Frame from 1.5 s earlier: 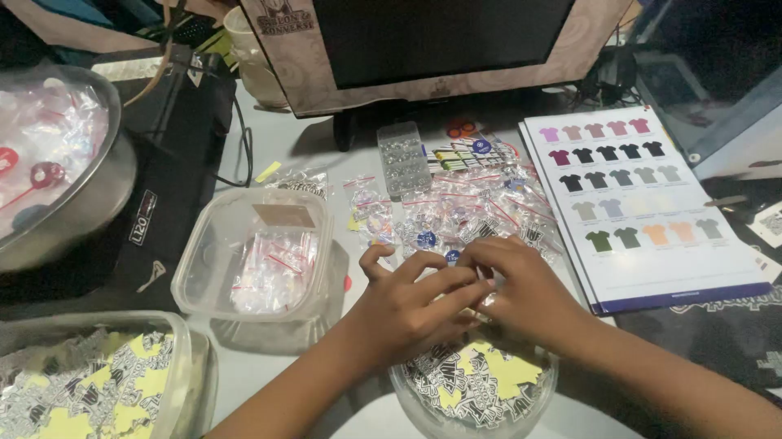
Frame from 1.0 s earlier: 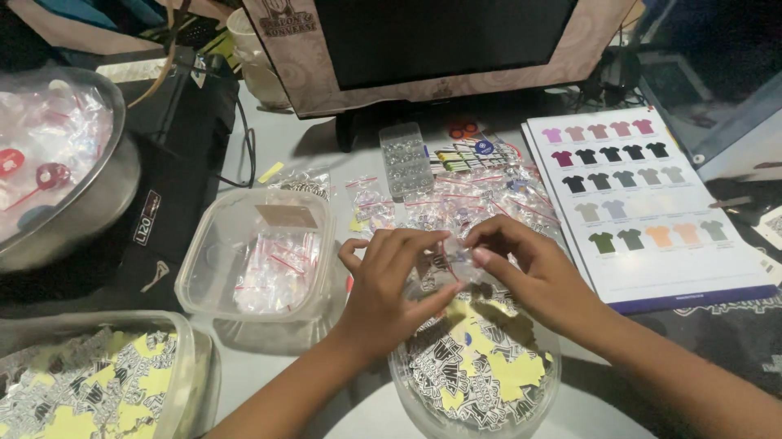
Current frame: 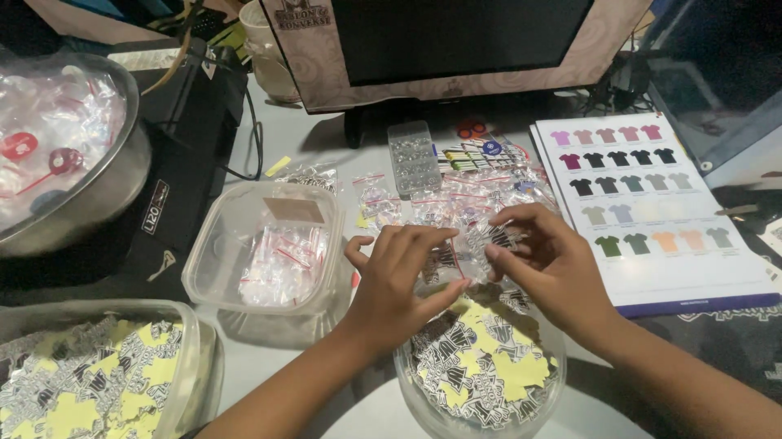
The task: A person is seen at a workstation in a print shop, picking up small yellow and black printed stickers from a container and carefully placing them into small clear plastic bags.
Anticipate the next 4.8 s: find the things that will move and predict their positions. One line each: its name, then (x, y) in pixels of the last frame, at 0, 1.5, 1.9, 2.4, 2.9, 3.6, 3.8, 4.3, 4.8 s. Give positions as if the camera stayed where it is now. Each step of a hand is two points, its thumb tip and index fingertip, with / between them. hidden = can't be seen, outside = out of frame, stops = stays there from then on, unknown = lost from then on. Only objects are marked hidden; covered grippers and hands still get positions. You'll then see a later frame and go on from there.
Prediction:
small clear zip bag: (442, 259) (456, 278) (465, 259) (457, 260) (456, 258) (451, 268) (428, 259) (434, 263) (436, 261)
black and white printed sticker: (484, 240) (462, 276) (464, 257) (455, 258) (455, 256) (435, 272) (418, 260) (422, 265) (426, 264)
black and white printed sticker: hidden hidden hidden hidden hidden hidden hidden (466, 307) (502, 229)
left hand: (462, 286)/(456, 235) (479, 300)/(474, 249) (444, 260)/(437, 240) (442, 256)/(438, 243) (444, 257)/(442, 243) (471, 297)/(459, 238) (454, 272)/(439, 223) (458, 279)/(448, 228) (462, 286)/(453, 232)
right hand: (491, 259)/(493, 224) (473, 284)/(466, 285) (485, 262)/(499, 260) (483, 262)/(477, 258) (478, 273)/(474, 260) (486, 259)/(482, 264) (460, 320)/(459, 309) (466, 313)/(457, 311) (509, 239)/(520, 243)

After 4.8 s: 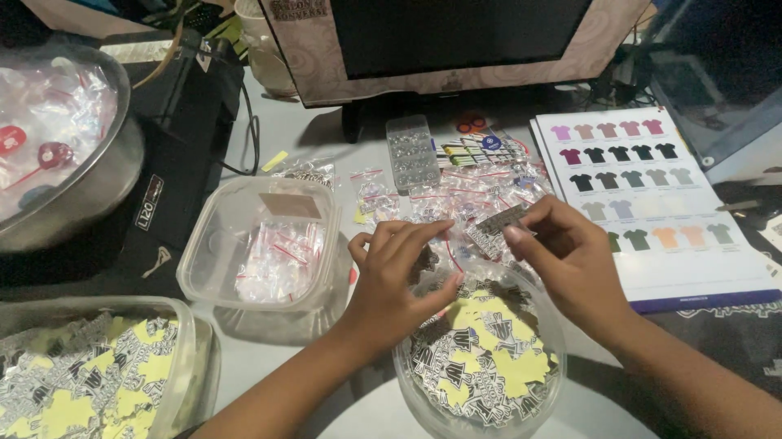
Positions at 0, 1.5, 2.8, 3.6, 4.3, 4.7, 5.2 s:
small clear zip bag: (434, 257) (461, 274) (470, 279) (468, 281) (469, 289) (461, 275) (464, 274)
black and white printed sticker: (501, 224) (469, 274) (471, 280) (467, 282) (469, 292) (461, 276) (463, 276)
left hand: (460, 282)/(451, 227) (464, 283)/(469, 252) (458, 277)/(460, 260) (457, 268)/(459, 258) (463, 278)/(462, 271) (445, 261)/(447, 256) (456, 264)/(438, 218)
right hand: (508, 235)/(519, 239) (472, 277)/(478, 280) (477, 275)/(517, 280) (473, 277)/(514, 283) (478, 288)/(511, 289) (479, 275)/(463, 263) (476, 260)/(469, 266)

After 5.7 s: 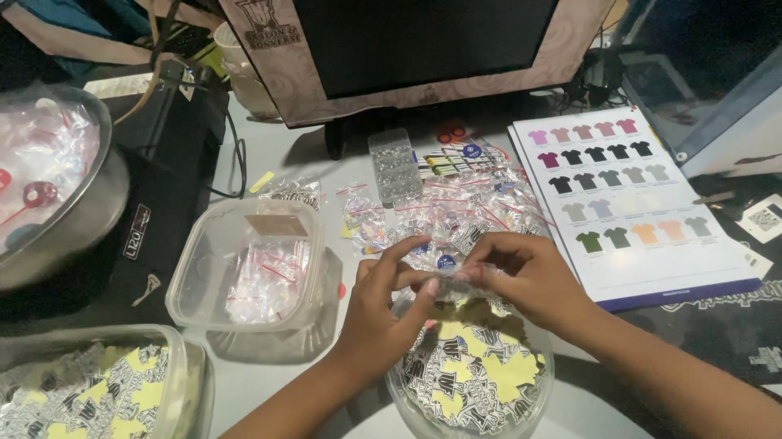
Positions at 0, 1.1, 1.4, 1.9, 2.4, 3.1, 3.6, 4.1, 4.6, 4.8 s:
small clear zip bag: (448, 285) (445, 266) (440, 270) (423, 259) (439, 249) (417, 262) hidden hidden hidden hidden
black and white printed sticker: (447, 288) (441, 266) (438, 270) (423, 257) (438, 249) hidden hidden hidden hidden hidden
left hand: (435, 287)/(429, 243) (428, 270)/(418, 239) (427, 270)/(422, 260) (413, 256)/(406, 246) (418, 264)/(413, 251) (396, 256)/(398, 242) (398, 285)/(409, 272) (254, 250)/(267, 255) (276, 282)/(291, 288) (274, 289)/(291, 290)
right hand: (462, 278)/(465, 276) (461, 256)/(461, 259) (454, 267)/(456, 271) (510, 213)/(497, 236) (477, 240)/(474, 242) (484, 225)/(493, 221) (508, 217)/(511, 195) (497, 224)/(506, 205) (496, 224)/(501, 210) (494, 225)/(499, 210)

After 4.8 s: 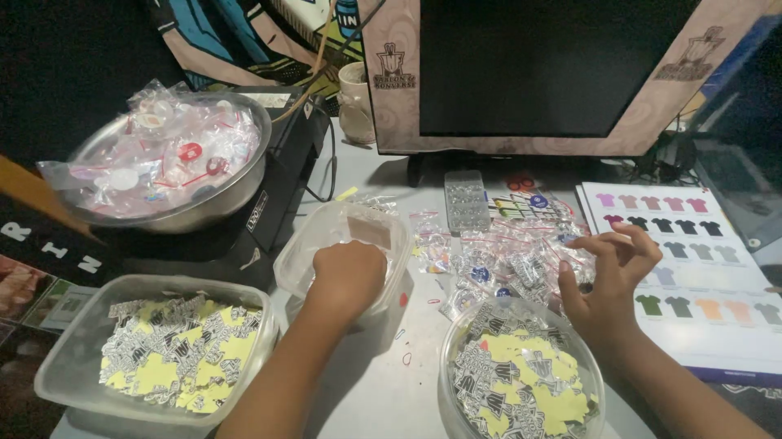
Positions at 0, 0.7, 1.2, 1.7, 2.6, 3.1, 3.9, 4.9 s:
small clear zip bag: hidden hidden (395, 287) (285, 356) (301, 392) (379, 358) (508, 303) (500, 305)
left hand: (353, 280)/(365, 286) (374, 274)/(372, 290) (406, 287)/(384, 288) (274, 357)/(279, 345) (317, 384)/(319, 372) (371, 317)/(383, 310) (497, 287)/(512, 295) (493, 289)/(483, 289)
right hand: (566, 259)/(573, 247) (564, 262)/(567, 251) (565, 263)/(568, 252) (562, 265)/(566, 253) (558, 264)/(560, 250) (564, 267)/(565, 254) (524, 312)/(521, 297) (520, 311)/(518, 308)

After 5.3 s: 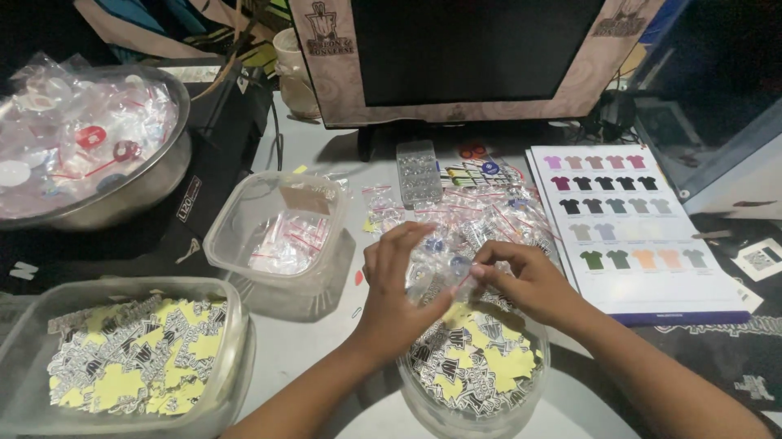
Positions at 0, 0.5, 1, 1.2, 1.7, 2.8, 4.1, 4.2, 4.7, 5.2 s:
small clear zip bag: (440, 270) (454, 299) (450, 298) (448, 290) (442, 291) (443, 300) (441, 288) (441, 289) (447, 304) (448, 306)
black and white printed sticker: hidden hidden hidden hidden hidden (474, 301) (459, 292) (459, 292) (456, 304) (453, 306)
left hand: (454, 286)/(436, 222) (469, 331)/(477, 262) (474, 325)/(468, 274) (470, 315)/(456, 268) (460, 305)/(449, 267) (467, 327)/(452, 282) (451, 306)/(445, 270) (450, 308)/(446, 272) (449, 305)/(452, 277) (463, 316)/(450, 283)
right hand: (471, 274)/(472, 280) (470, 276)/(481, 287) (477, 263)/(477, 278) (484, 264)/(487, 276) (471, 295)/(452, 287) (478, 307)/(470, 303) (471, 291)/(472, 291) (469, 293)/(472, 293) (464, 295)/(476, 298) (457, 297)/(466, 299)

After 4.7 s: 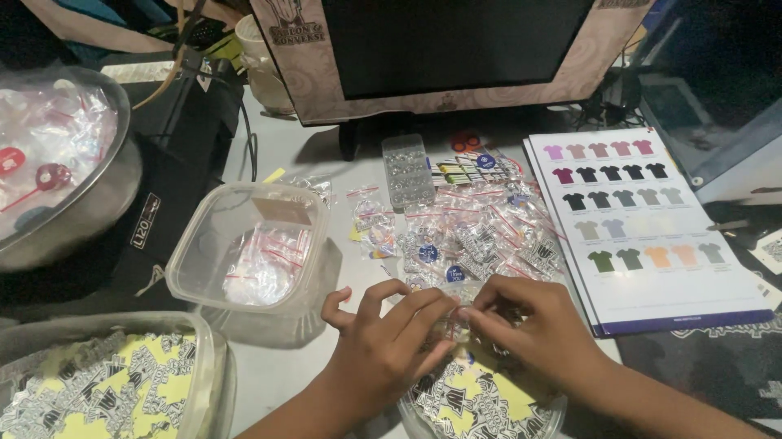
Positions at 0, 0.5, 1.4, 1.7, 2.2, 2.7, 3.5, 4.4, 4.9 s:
small clear zip bag: (445, 332) (446, 336) (447, 346) (465, 354) (445, 335) (425, 322) (428, 319) (442, 332) (442, 334)
black and white printed sticker: (455, 329) (451, 336) (449, 345) (465, 354) (434, 337) (421, 322) (420, 321) (429, 336) (430, 339)
black and white printed sticker: hidden hidden hidden hidden hidden hidden (473, 331) (478, 313) (470, 320)
left hand: (447, 334)/(449, 303) (464, 350)/(447, 312) (468, 362)/(454, 319) (477, 370)/(465, 331) (465, 358)/(449, 311) (444, 330)/(438, 303) (443, 332)/(435, 299) (462, 356)/(449, 303) (463, 355)/(445, 308)
right hand: (464, 319)/(477, 321) (456, 323)/(466, 324) (460, 334)/(472, 334) (464, 346)/(488, 341) (473, 327)/(456, 314) (439, 388)/(458, 360) (478, 326)/(490, 321) (467, 326)/(456, 307) (456, 323)/(469, 334)

